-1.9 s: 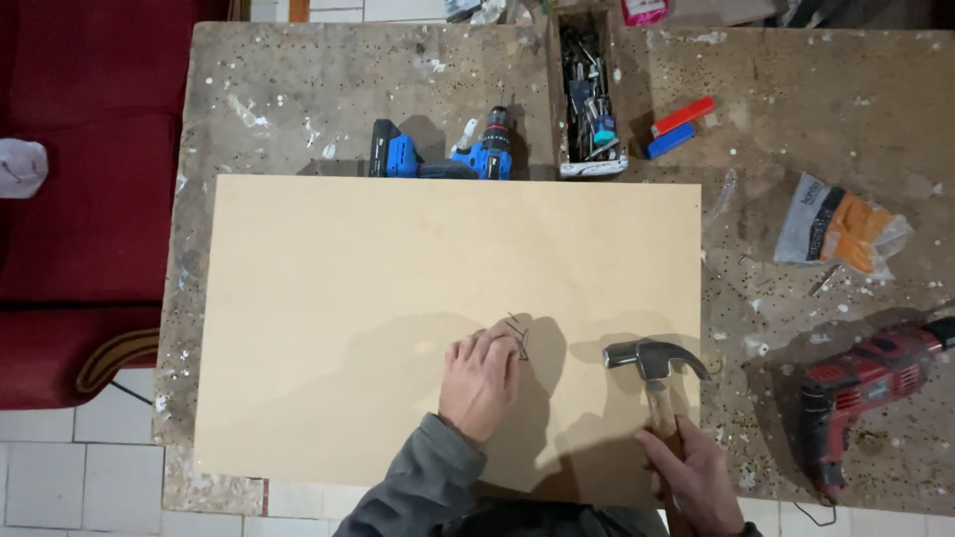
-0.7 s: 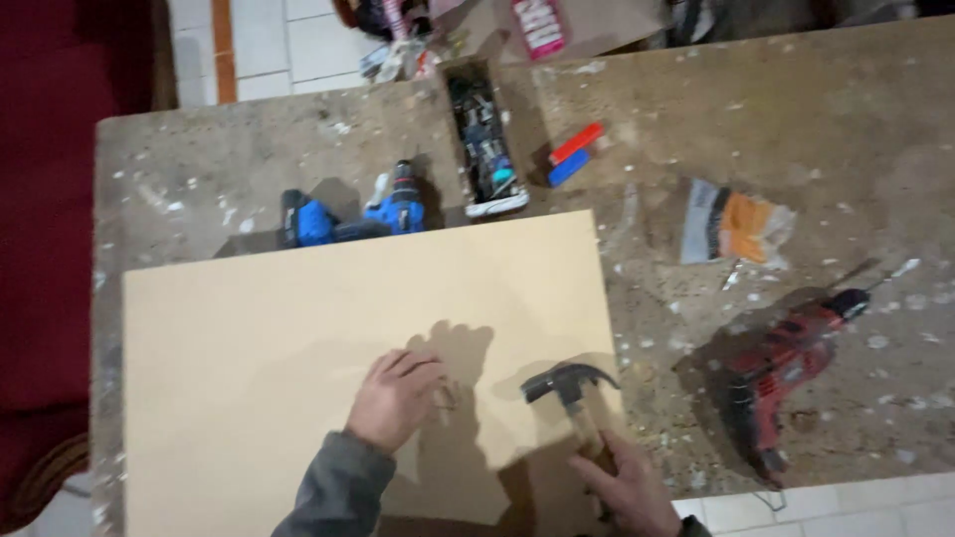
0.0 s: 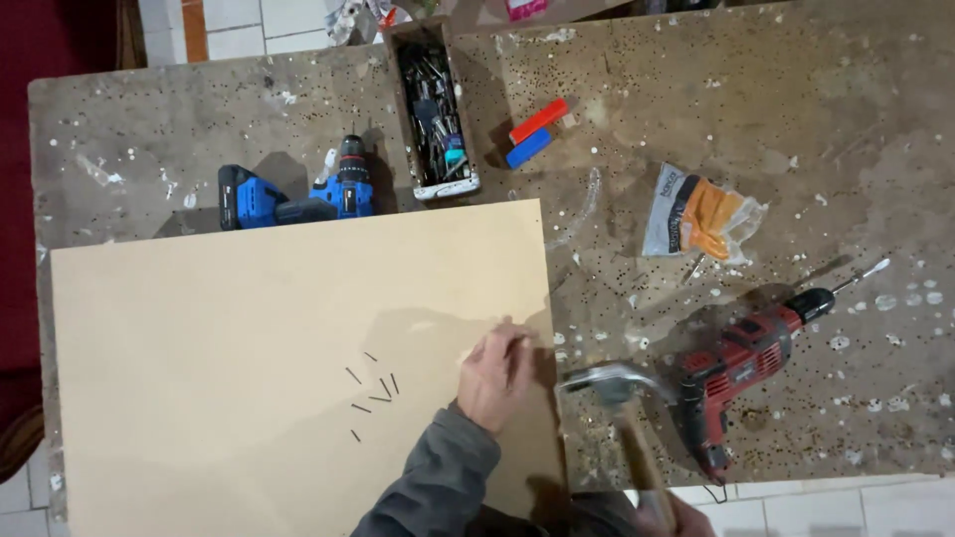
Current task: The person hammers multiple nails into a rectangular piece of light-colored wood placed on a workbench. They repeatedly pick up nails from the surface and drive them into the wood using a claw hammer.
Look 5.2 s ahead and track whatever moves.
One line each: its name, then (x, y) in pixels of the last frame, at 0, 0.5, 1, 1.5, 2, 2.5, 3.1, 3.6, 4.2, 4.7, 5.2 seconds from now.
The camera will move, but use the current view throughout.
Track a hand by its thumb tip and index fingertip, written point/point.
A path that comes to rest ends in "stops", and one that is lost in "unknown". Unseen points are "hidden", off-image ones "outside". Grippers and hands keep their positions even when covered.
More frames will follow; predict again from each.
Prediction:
claw hammer with wooden handle: (633, 440) (632, 427) (630, 411) (628, 390) (630, 408) (616, 364) (643, 404) (631, 360) (546, 384) (548, 369) (711, 486)
small dark nail: (354, 376) (354, 376) (354, 376) (354, 376) (354, 376) (354, 376) (354, 376) (354, 376) hidden hidden (558, 384)
left hand: (522, 341)/(521, 328) (548, 333)/(552, 321) (561, 334)/(565, 320) (564, 333)/(571, 314) (564, 333)/(568, 318) (568, 364)/(537, 317) (556, 358)/(536, 316) (510, 413)/(504, 383) (382, 394)/(369, 375) (484, 407)/(487, 399) (552, 372)/(552, 362)

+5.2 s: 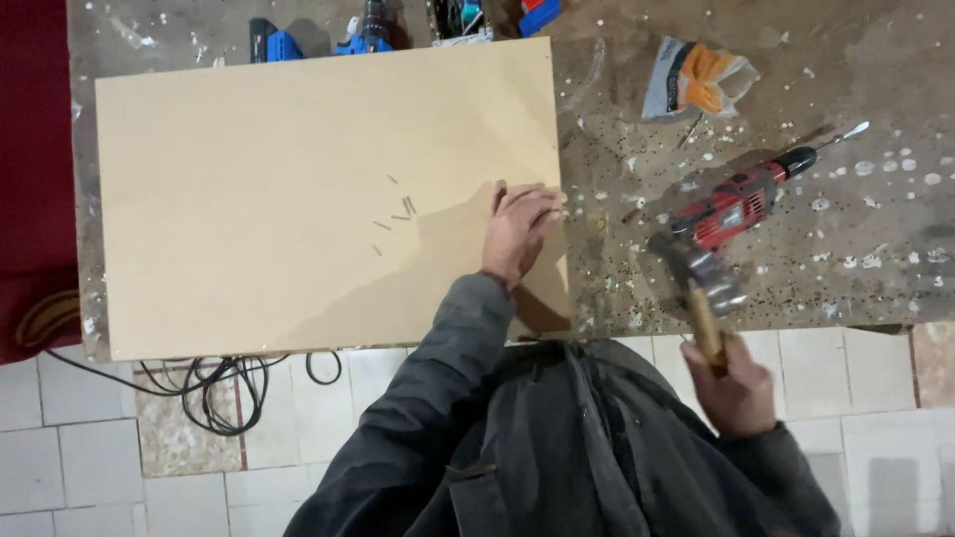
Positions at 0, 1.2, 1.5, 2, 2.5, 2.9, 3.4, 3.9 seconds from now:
claw hammer with wooden handle: (703, 310) (609, 254) (612, 257) (630, 263) (602, 268) (598, 264) (585, 258) (527, 257)
left hand: (555, 215)/(555, 206) (542, 225)/(556, 221) (541, 228)/(554, 221) (547, 230)/(550, 214) (507, 231)/(515, 200) (513, 239)/(515, 204) (499, 274)/(489, 243) (383, 255)/(379, 243)
right hand: (688, 346)/(714, 334) (619, 306)/(620, 255) (620, 307)/(620, 255) (624, 315)/(625, 285) (624, 316)/(631, 273) (611, 305)/(610, 272) (603, 302)/(597, 263) (547, 300)/(534, 256)

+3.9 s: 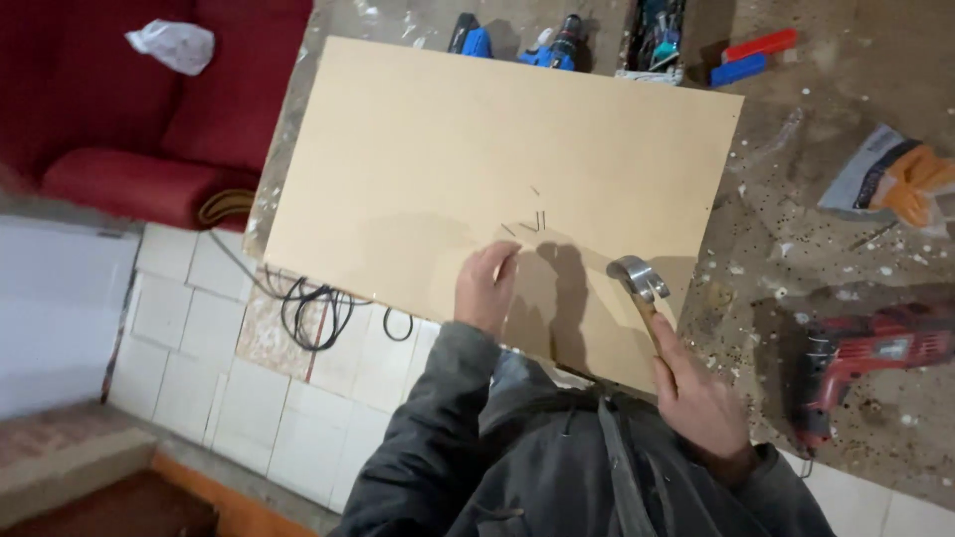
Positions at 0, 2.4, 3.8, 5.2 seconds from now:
claw hammer with wooden handle: (651, 315) hidden (355, 95) (376, 142)
left hand: (515, 260)/(516, 248) (362, 89)/(366, 82) (364, 91)/(367, 82) (351, 112)/(333, 93)

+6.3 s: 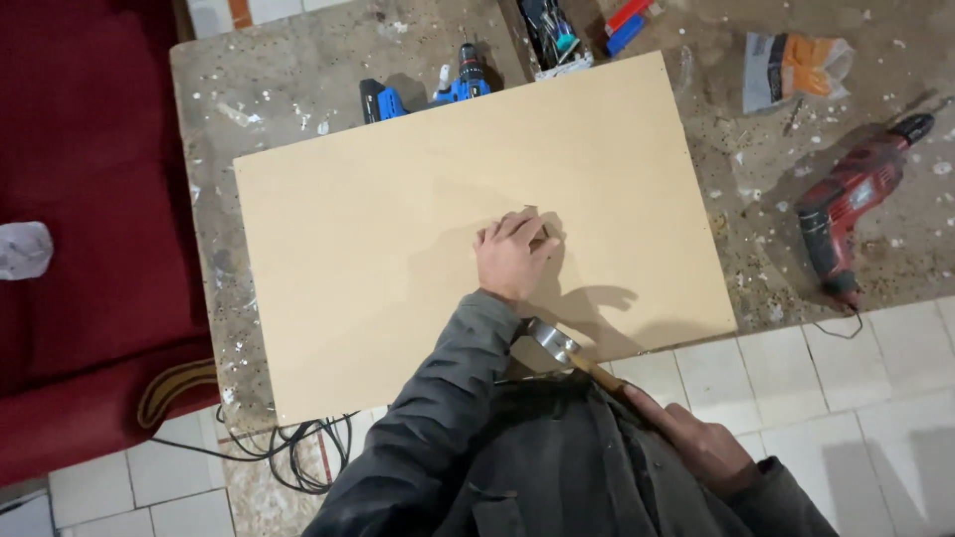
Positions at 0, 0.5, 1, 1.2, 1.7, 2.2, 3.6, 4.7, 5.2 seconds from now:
claw hammer with wooden handle: (588, 367) (552, 335) (518, 304) (505, 292) (487, 287) (335, 274) (352, 255) (401, 311) (406, 309)
left hand: (555, 244)/(542, 224) (522, 237)/(521, 222) (294, 269)/(297, 264) (296, 258)/(293, 251) (311, 250)/(312, 242) (322, 253)/(323, 243) (336, 277)/(301, 251) (279, 273)/(257, 244) (507, 253)/(515, 236)

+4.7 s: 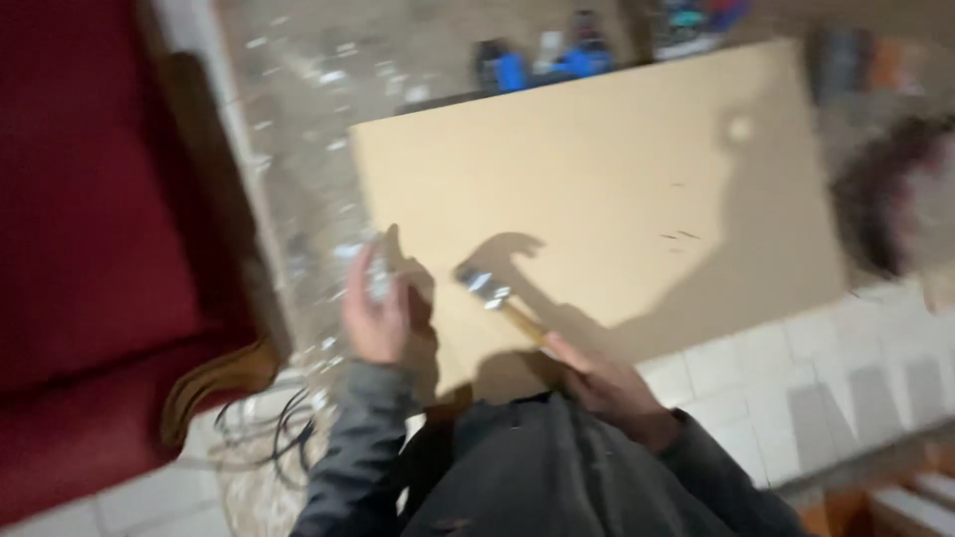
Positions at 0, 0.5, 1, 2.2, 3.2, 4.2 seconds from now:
claw hammer with wooden handle: (519, 318) (542, 317) (524, 293) (551, 280) (506, 325) (508, 308)
small dark nail: (668, 236) hidden hidden (429, 269) (442, 264) (438, 255)
left hand: (399, 279)/(372, 246) (681, 263)/(688, 247) (656, 243)/(652, 230) (428, 285)/(429, 276) (439, 282)/(445, 273) (439, 281)/(444, 270)
right hand: (568, 375)/(554, 332) (619, 370)/(597, 345) (618, 337)/(601, 330) (572, 348)/(580, 298) (544, 400)/(539, 349) (546, 400)/(544, 348)

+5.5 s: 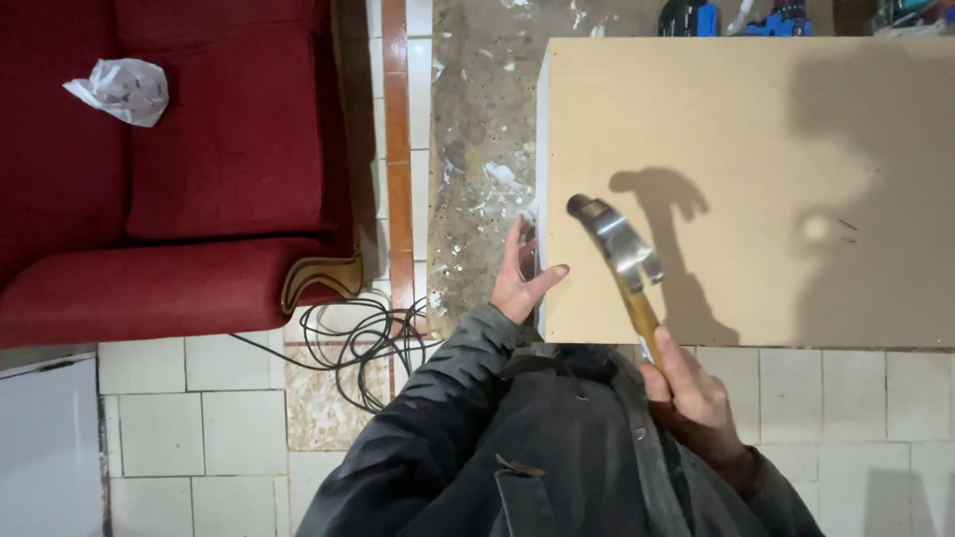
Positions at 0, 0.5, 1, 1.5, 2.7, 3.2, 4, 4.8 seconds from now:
claw hammer with wooden handle: (634, 295) (620, 334) (744, 374) (867, 383) outside (929, 253) (936, 319) (937, 301)
small dark nail: (848, 225) (848, 225) (848, 225) hidden hidden hidden hidden (948, 84)
left hand: (561, 274)/(519, 221) (551, 283)/(534, 229) (731, 267)/(742, 250) (800, 222)/(804, 212) (832, 396)/(837, 387) (804, 470)/(803, 458) (925, 249)/(913, 240) (928, 95)/(926, 93)
right hand: (643, 369)/(657, 325) (650, 409)/(661, 361) (742, 461)/(767, 415) (870, 465)/(900, 416) outside (949, 342)/outside outside (952, 377)/outside

